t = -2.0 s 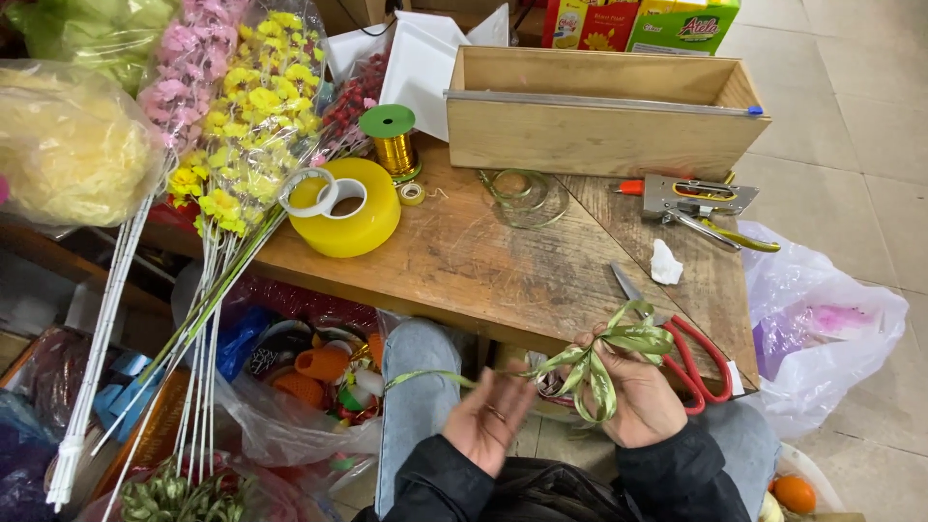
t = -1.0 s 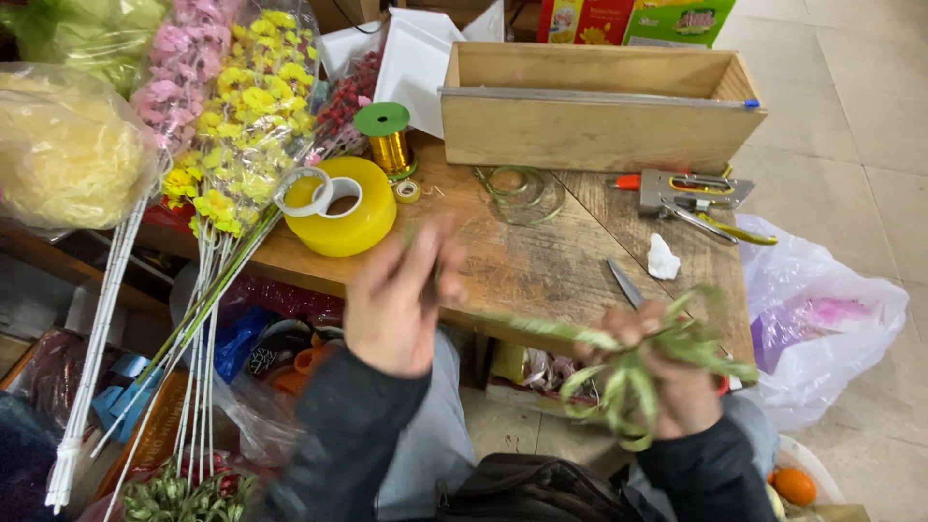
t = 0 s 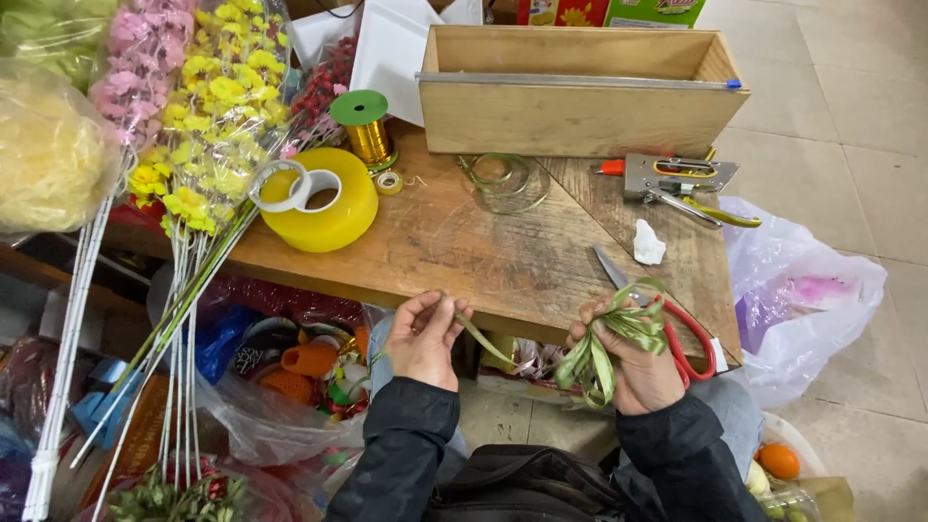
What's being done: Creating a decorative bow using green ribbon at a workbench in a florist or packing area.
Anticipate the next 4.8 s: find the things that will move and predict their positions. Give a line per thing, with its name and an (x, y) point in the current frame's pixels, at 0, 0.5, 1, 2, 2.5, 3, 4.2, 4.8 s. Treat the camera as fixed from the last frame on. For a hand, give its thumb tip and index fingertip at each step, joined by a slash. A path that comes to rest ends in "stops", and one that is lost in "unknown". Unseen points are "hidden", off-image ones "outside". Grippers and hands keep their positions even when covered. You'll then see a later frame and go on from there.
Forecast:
green ribbon bow: (609, 334) (570, 348) (564, 347) (544, 360) (542, 358) (568, 375) (604, 344) (587, 355)
left hand: (451, 300)/(437, 300) (493, 330)/(486, 315) (502, 345)/(492, 324) (522, 367)/(513, 332) (523, 367)/(515, 332) (507, 364)/(515, 348) (530, 355)/(539, 318) (524, 367)/(524, 315)
right hand: (593, 321)/(601, 313) (539, 339)/(545, 323) (534, 343)/(540, 322) (521, 357)/(520, 347) (519, 356)/(518, 336) (560, 378)/(571, 354) (586, 340)/(585, 326) (562, 353)/(557, 341)

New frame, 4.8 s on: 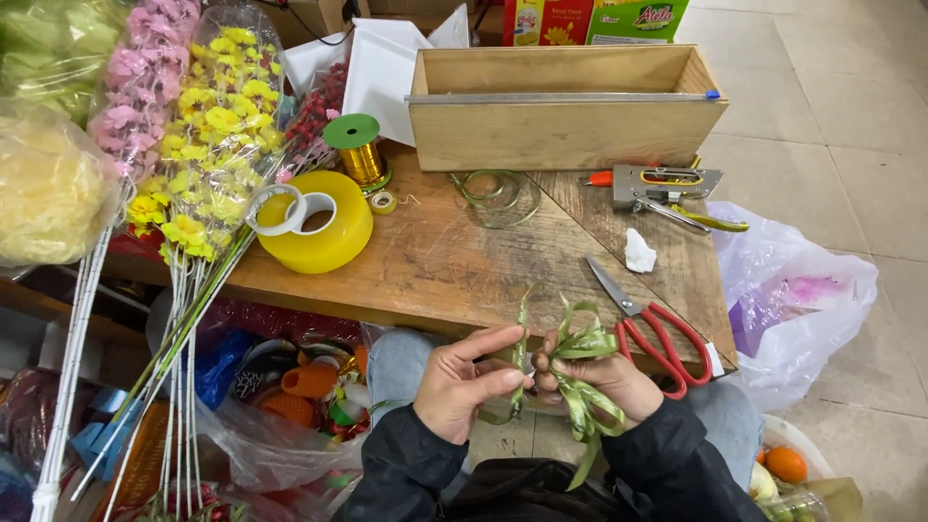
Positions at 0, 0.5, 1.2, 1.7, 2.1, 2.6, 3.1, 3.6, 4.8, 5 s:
green ribbon bow: (577, 365) (555, 368) (553, 368) (552, 367) (545, 365) (569, 351) (583, 338) (576, 346) (570, 375) (561, 374)
left hand: (515, 380)/(515, 329) (529, 383)/(522, 337) (525, 384)/(526, 341) (523, 383)/(524, 340) (522, 383)/(522, 343) (500, 361)/(500, 323) (490, 378)/(519, 372) (449, 381)/(453, 355) (484, 354)/(481, 338) (500, 378)/(505, 347)
right hand: (553, 365)/(548, 353) (538, 361)/(527, 351) (536, 362)/(530, 349) (535, 362)/(527, 345) (533, 363)/(530, 347) (563, 344)/(551, 320) (579, 332)/(562, 300) (574, 343)/(569, 316) (550, 362)/(553, 356) (540, 367)/(540, 357)

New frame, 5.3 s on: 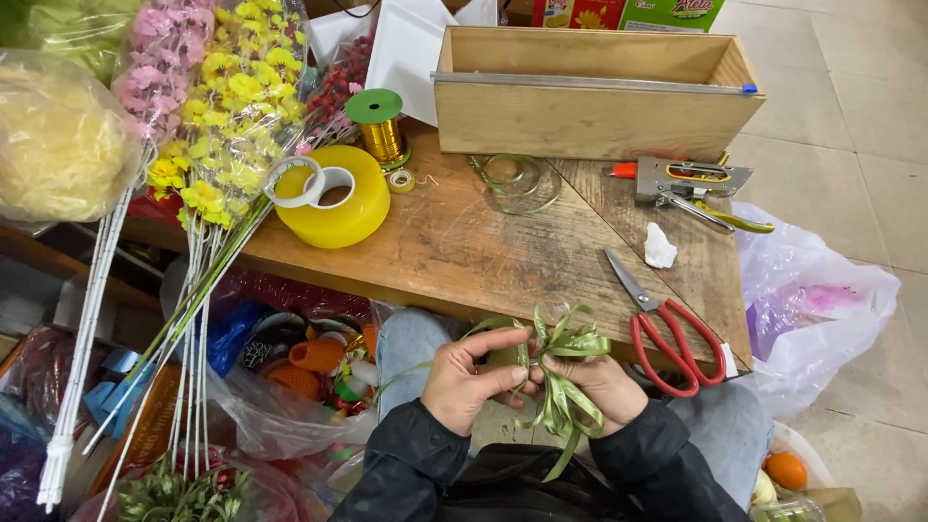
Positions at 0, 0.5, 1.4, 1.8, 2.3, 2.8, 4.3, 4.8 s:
green ribbon bow: (560, 365) (553, 364) (532, 351) (527, 342) (518, 340) (522, 339) (401, 299) (455, 305)
short green ribbon strip: (522, 193) (522, 193) (522, 193) (522, 193) (522, 193) (522, 193) (514, 197) (473, 323)
left hand: (524, 377)/(525, 332) (529, 384)/(529, 332) (534, 364)/(514, 348) (516, 360)/(509, 355) (507, 355)/(499, 351) (509, 359)/(501, 353) (400, 303)/(401, 304) (459, 308)/(453, 309)
right hand: (545, 356)/(534, 356) (543, 357)/(535, 363) (530, 357)/(541, 319) (523, 352)/(536, 325) (514, 351)/(528, 342) (518, 353)/(540, 346) (524, 219)/(523, 212) (491, 331)/(488, 324)

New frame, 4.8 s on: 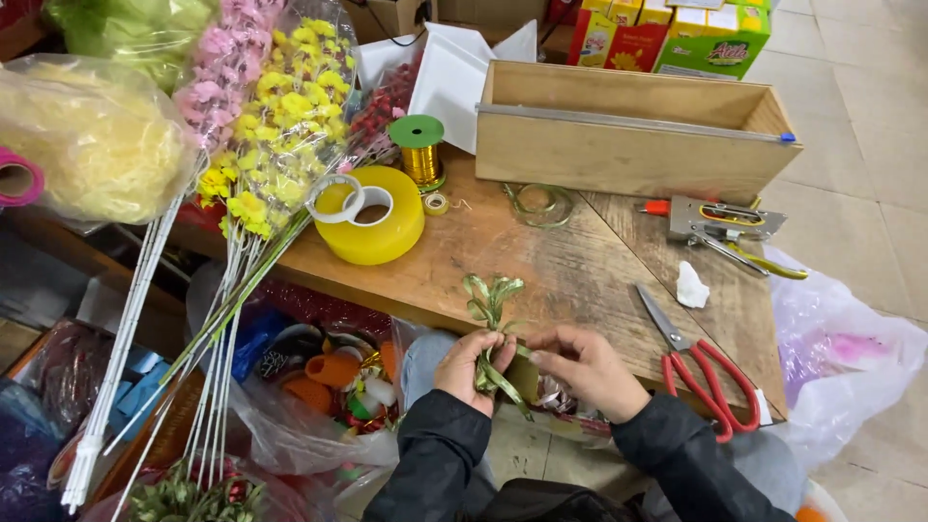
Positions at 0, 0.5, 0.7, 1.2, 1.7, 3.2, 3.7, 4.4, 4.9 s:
green ribbon bow: (493, 331) (497, 336) (496, 349) (517, 354) (531, 362) (541, 383) (518, 388) (516, 408) (512, 414)
short green ribbon strip: (523, 352) (540, 361) (529, 351) (487, 365) (496, 380) (502, 360) (476, 356) (504, 378) (493, 367)
left hand: (497, 334)/(490, 335) (499, 341)/(493, 341) (498, 355)/(496, 353) (512, 369)/(508, 365) (522, 380)/(519, 369) (527, 376)/(525, 375) (510, 386)/(503, 381) (515, 399)/(511, 397) (515, 397)/(506, 389)
right hand: (535, 361)/(531, 353) (550, 364)/(548, 358) (551, 349)/(548, 357) (525, 366)/(524, 374) (535, 376)/(537, 380) (547, 389)/(547, 382) (582, 378)/(566, 362) (531, 407)/(538, 402) (548, 395)/(540, 378)

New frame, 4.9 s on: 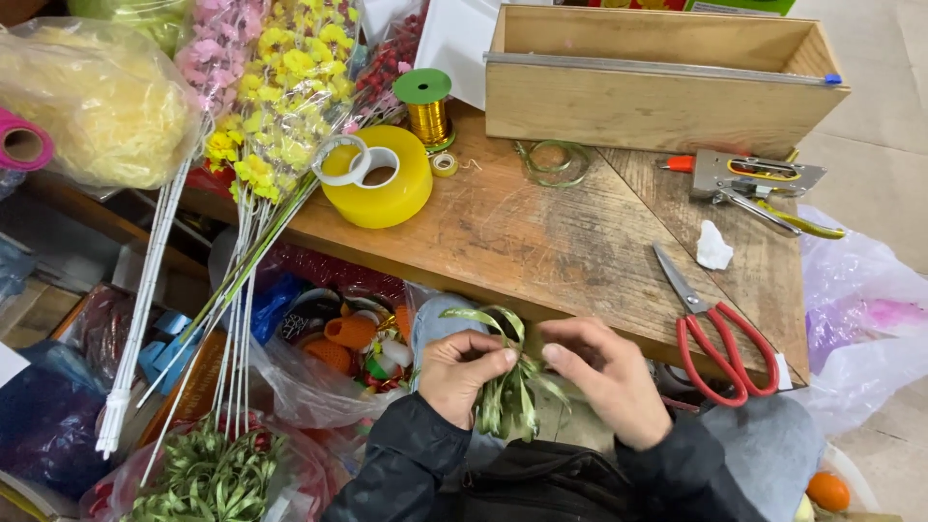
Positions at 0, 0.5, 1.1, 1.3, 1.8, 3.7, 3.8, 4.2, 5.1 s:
green ribbon bow: (510, 371) (520, 431) (523, 444) (526, 439) (524, 447) hidden hidden hidden (573, 518)
short green ribbon strip: (486, 323) (557, 381) (542, 390) (534, 369) (546, 397) hidden hidden hidden (631, 428)
left hand: (514, 355)/(505, 347) (534, 402)/(526, 393) (543, 423)/(540, 409) stops
right hand: (544, 352)/(538, 335) (576, 338)/(566, 350) (547, 375)/(540, 375) (539, 363)/(541, 339) (550, 377)/(544, 382) unknown

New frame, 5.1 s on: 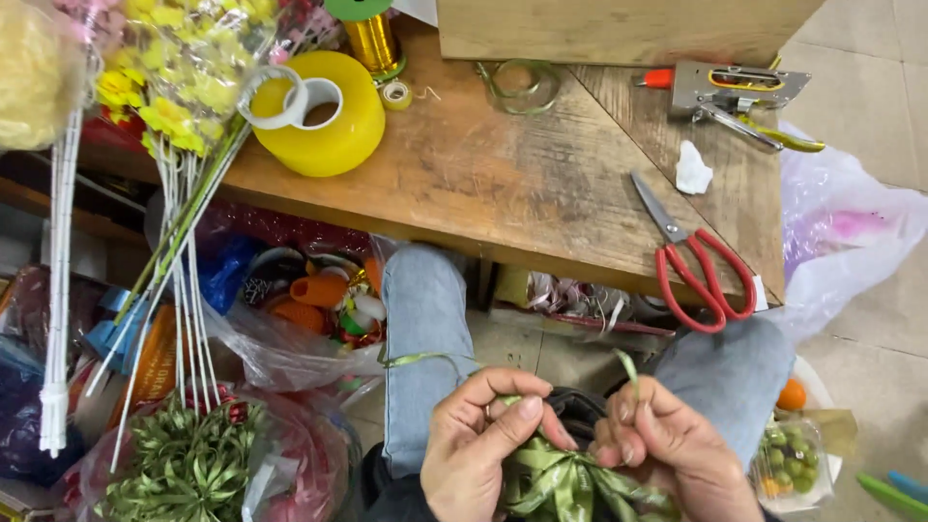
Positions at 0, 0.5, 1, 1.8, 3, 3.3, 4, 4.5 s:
green ribbon bow: (566, 479) (598, 443) (587, 430) (573, 371) (570, 316) (598, 315) (580, 327) (565, 323)
short green ribbon strip: (624, 380) (626, 401) (588, 396) hidden hidden hidden hidden hidden
left hand: (538, 397)/(549, 386) (592, 448)/(577, 432) (571, 433)/(566, 432) (549, 370)/(557, 367) (549, 331)/(554, 316) (533, 318)/(532, 302) (586, 337)/(574, 305) (562, 319)/(553, 290)
right hand: (639, 410)/(632, 419) (656, 399)/(646, 396) (609, 385)/(606, 396) (575, 356)/(580, 344) (612, 322)/(596, 298) (606, 304)/(601, 300) (589, 313)/(590, 295) (608, 358)/(602, 315)

